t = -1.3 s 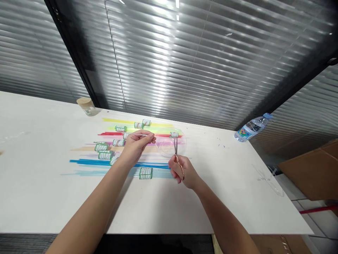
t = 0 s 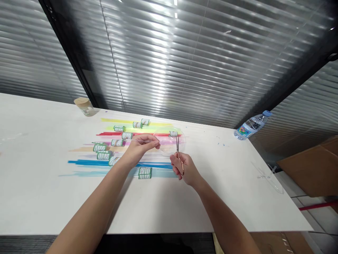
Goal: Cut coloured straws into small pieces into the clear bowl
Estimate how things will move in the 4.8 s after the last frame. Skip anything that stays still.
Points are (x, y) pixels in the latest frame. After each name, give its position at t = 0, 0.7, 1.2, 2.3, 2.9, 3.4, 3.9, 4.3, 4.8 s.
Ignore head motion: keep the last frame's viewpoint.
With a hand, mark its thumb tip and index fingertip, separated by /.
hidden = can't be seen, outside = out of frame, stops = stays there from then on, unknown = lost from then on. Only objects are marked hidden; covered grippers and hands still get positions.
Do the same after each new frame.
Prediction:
left hand: (159, 142)/(158, 145) (159, 142)/(158, 145) (159, 140)/(156, 141) (163, 145)/(160, 146) (161, 142)/(158, 143) (164, 147)/(161, 147) (165, 148)/(163, 147) (164, 147)/(162, 147) (164, 145)/(161, 145)

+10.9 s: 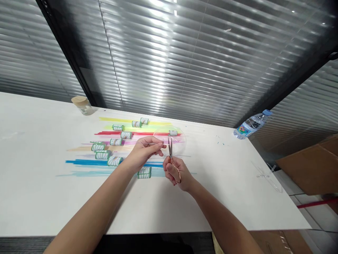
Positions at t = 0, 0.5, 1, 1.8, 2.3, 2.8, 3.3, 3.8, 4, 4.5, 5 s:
rose-gold handled scissors: (171, 159) (171, 160) (172, 159) (172, 159) (172, 158) (176, 155) (177, 153) (177, 155) (177, 155) (179, 154) (175, 155)
thin pale pink straw: (158, 144) (158, 146) (161, 147) (161, 147) (161, 147) (160, 139) (159, 137) (158, 137) (158, 137) (158, 136) (163, 140)
left hand: (164, 145)/(161, 146) (165, 147)/(163, 147) (169, 149)/(166, 148) (170, 149)/(168, 149) (171, 149)/(168, 149) (162, 140)/(158, 144) (161, 138)/(157, 144) (160, 137)/(157, 139) (160, 138)/(157, 139) (158, 136)/(156, 138) (164, 141)/(161, 143)
right hand: (166, 164)/(169, 170) (161, 166)/(168, 171) (161, 164)/(170, 169) (161, 165)/(170, 169) (161, 164)/(171, 170) (167, 153)/(174, 166) (170, 151)/(172, 165) (169, 156)/(173, 166) (171, 155)/(172, 166) (171, 154)/(174, 164) (166, 157)/(173, 166)

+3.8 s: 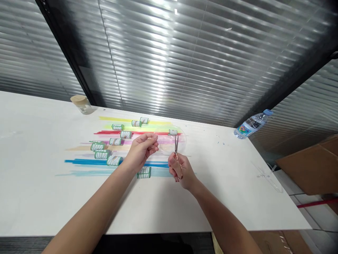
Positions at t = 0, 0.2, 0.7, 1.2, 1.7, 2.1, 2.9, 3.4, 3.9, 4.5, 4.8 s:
thin pale pink straw: (158, 136) (158, 136) (157, 136) (162, 140) (162, 140) (162, 140) (161, 138) (161, 138) (166, 142) stops
left hand: (159, 137)/(156, 139) (159, 137)/(157, 138) (158, 135)/(155, 138) (164, 141)/(161, 143) (164, 141)/(161, 143) (163, 140)/(160, 142) (162, 139)/(159, 141) (161, 139)/(159, 140) (168, 143)/(164, 145) (166, 143)/(160, 151) (164, 141)/(155, 151)
right hand: (169, 156)/(173, 165) (170, 155)/(172, 166) (171, 153)/(173, 164) (165, 157)/(173, 166) (165, 156)/(172, 166) (164, 156)/(173, 167) (167, 158)/(172, 167) (162, 162)/(170, 169) (165, 159)/(171, 166) (162, 158)/(173, 169) (165, 155)/(174, 166)

